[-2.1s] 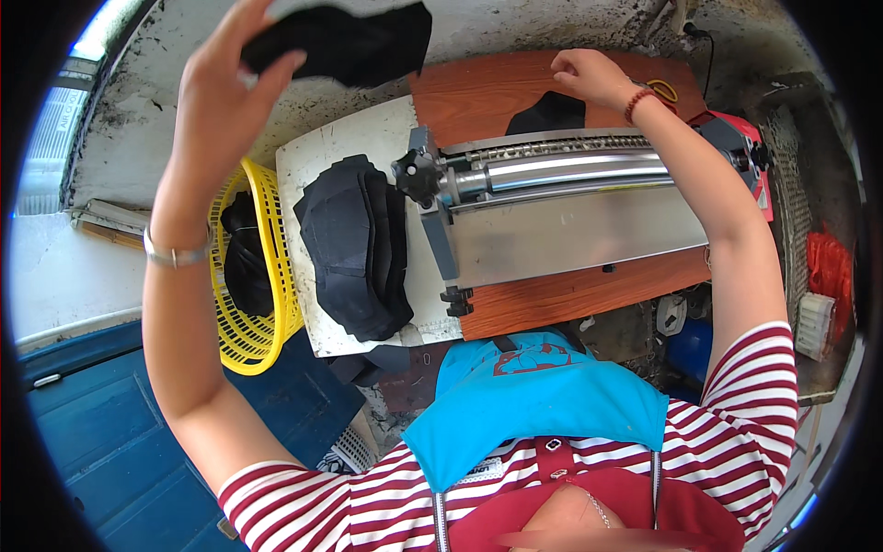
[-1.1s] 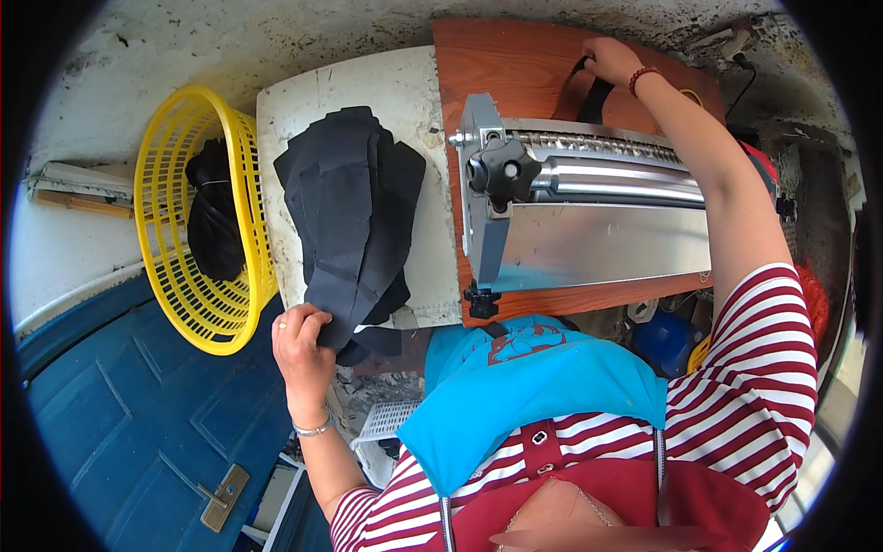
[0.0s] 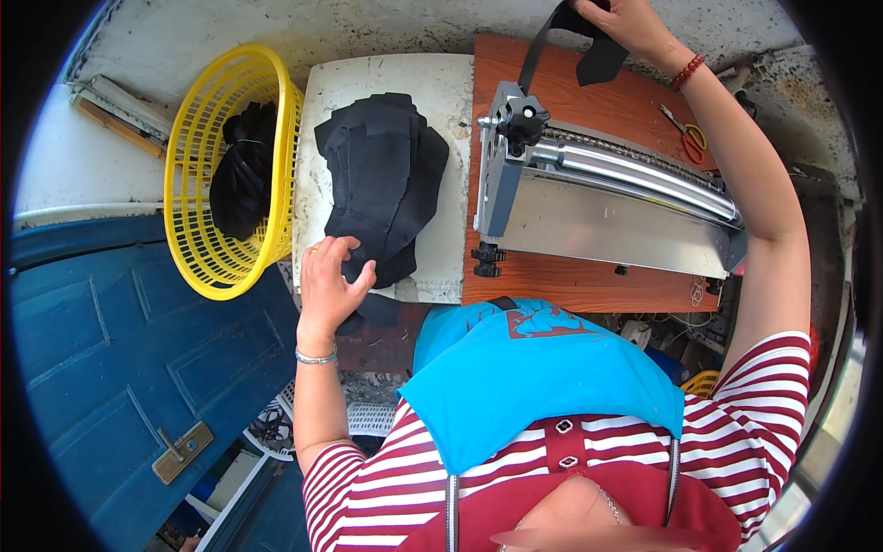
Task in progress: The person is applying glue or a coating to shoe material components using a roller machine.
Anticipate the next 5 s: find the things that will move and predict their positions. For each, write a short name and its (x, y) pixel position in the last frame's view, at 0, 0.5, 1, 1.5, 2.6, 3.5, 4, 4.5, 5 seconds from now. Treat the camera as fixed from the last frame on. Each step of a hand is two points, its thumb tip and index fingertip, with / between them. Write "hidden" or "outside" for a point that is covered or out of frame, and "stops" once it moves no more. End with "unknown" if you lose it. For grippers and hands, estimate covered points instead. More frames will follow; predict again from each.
black shoe material piece: (573, 28) (521, 26) (506, 21) (449, 55) (369, 86) (345, 178) (352, 213) stops
left hand: (368, 269)/(357, 244) (478, 119)/(423, 42) (463, 167)/(462, 120) (462, 128)/(381, 59) (291, 70)/(294, 66) (337, 225)/(335, 206) (382, 287)/(392, 297) (443, 191)/(431, 146) (399, 204)/(383, 160)
right hand: (582, 8)/(575, 1) (525, 11)/(517, 5) (519, 6)/outside (457, 3)/outside (427, 58)/(416, 63) (423, 65)/(413, 70) (358, 82)/(337, 83) (458, 45)/(427, 36) (564, 89)/(548, 71)

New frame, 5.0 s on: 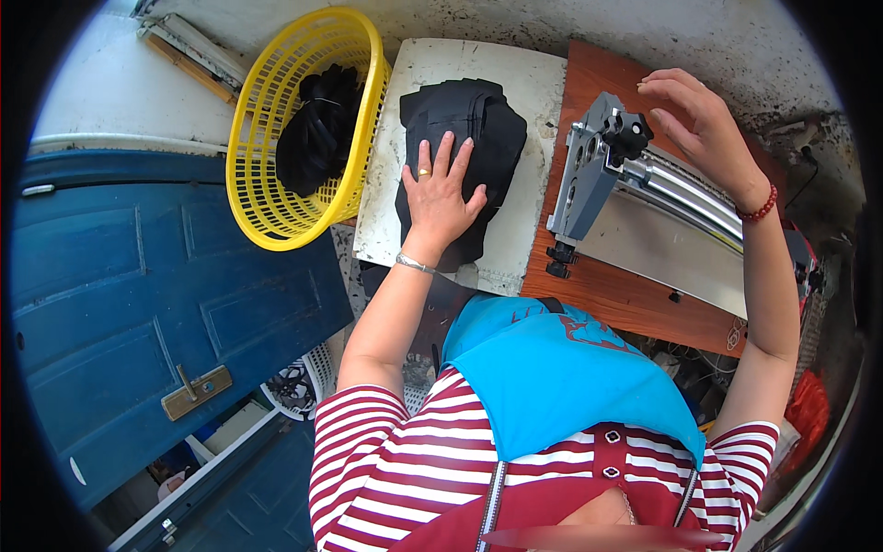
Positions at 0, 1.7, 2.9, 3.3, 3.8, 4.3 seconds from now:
black shoe material piece: (483, 159) (496, 167) (455, 129) (452, 190) hidden hidden
left hand: (479, 190)/(471, 144) (461, 186)/(462, 152) (431, 151)/(436, 139) (416, 202)/(411, 168) (512, 353)/(529, 347) (525, 312)/(527, 307)
right hand: (660, 113)/(649, 92) (503, 175)/(518, 169) (472, 105)/(478, 73) (479, 201)/(483, 177) (525, 369)/(524, 364) (529, 366)/(528, 363)

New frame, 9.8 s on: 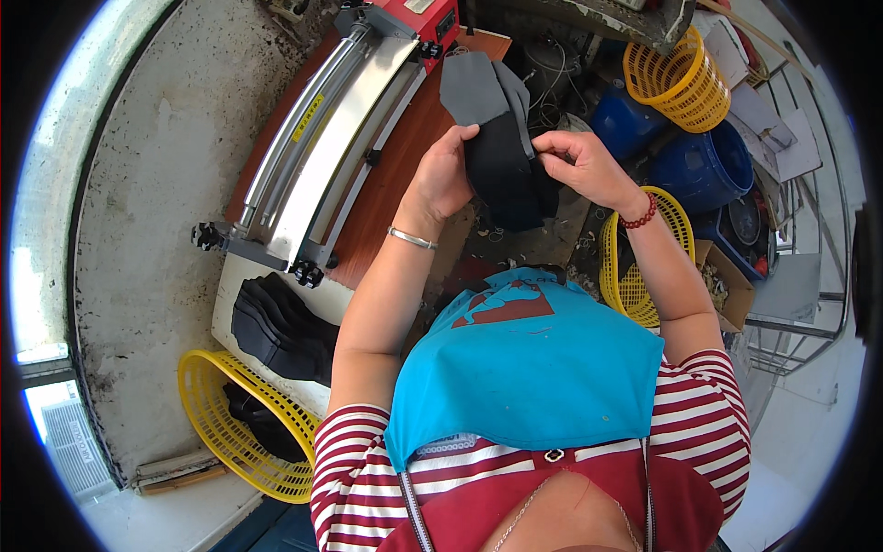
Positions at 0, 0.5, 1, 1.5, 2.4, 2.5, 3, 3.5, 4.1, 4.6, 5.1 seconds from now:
black shoe material piece: (494, 138) (497, 159) (495, 138) (508, 133) (458, 138) (448, 152) (410, 197) (402, 211) (382, 196) (347, 160) (332, 152)
black shoe material piece: (531, 152) (545, 128) (523, 85) (525, 91) (406, 79) (387, 92) (427, 133) (369, 186) stops
left hand: (470, 128)/(498, 128) (469, 142)/(491, 141) (501, 151)/(516, 144) (523, 141)/(531, 136) (463, 149)/(461, 133) (446, 152)/(442, 141) (410, 232)/(411, 231) (403, 244)/(411, 243) (399, 268)/(408, 272) (266, 141)/(263, 147) (275, 145)/(276, 149)
right hand: (539, 161)/(525, 156) (565, 110)/(565, 98) (579, 93)/(584, 95) (579, 118)/(584, 121) (494, 185)/(483, 159) (500, 197)/(488, 186) (437, 161)/(421, 154) (408, 203)/(380, 198) (390, 176)/(383, 173) (356, 143)/(349, 145) (342, 134)/(336, 128)

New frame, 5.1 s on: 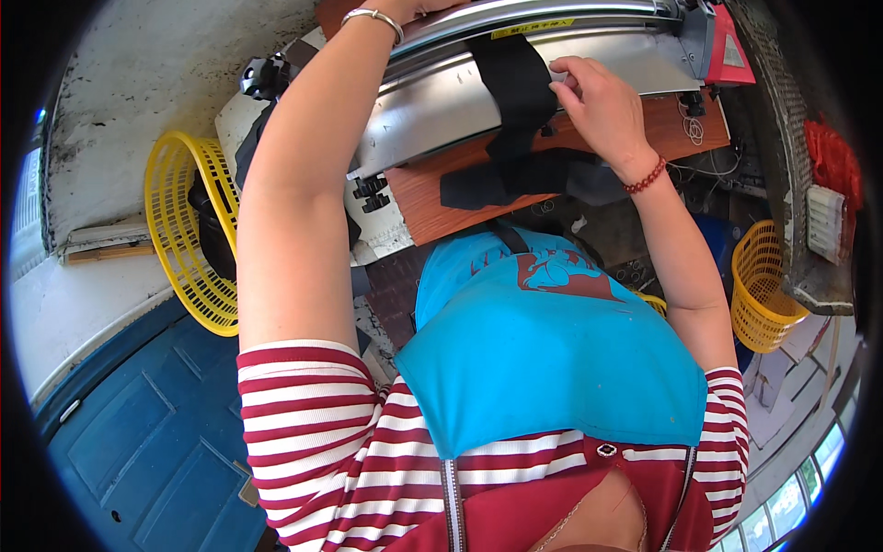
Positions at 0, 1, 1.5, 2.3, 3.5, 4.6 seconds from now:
black shoe material piece: (531, 177) (484, 172) (526, 170) (518, 124) outside hidden
black shoe material piece: hidden hidden hidden (492, 156) (483, 187) (525, 97)
right hand: (549, 86)/(550, 74) (502, 170)/(486, 163) (539, 146)/(528, 135) (524, 95)/(517, 114) (519, 194)/(519, 185) (523, 83)/(516, 75)

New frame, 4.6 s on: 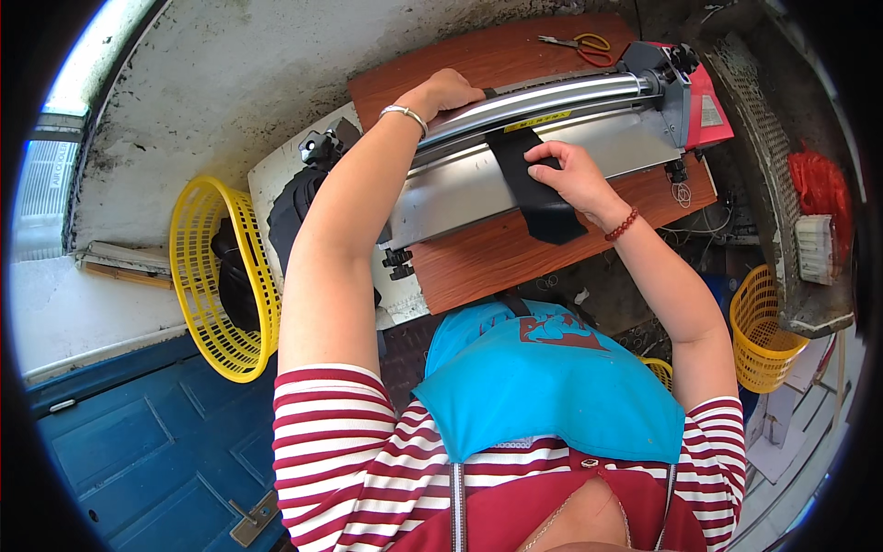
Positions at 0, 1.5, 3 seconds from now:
black shoe material piece: (531, 179) (302, 262) (311, 259)
left hand: (484, 96)/(474, 107) (296, 292)/(306, 280) (295, 261)/(312, 236)
right hand: (530, 168)/(524, 161) (420, 328)/(418, 324) (361, 270)/(357, 275)

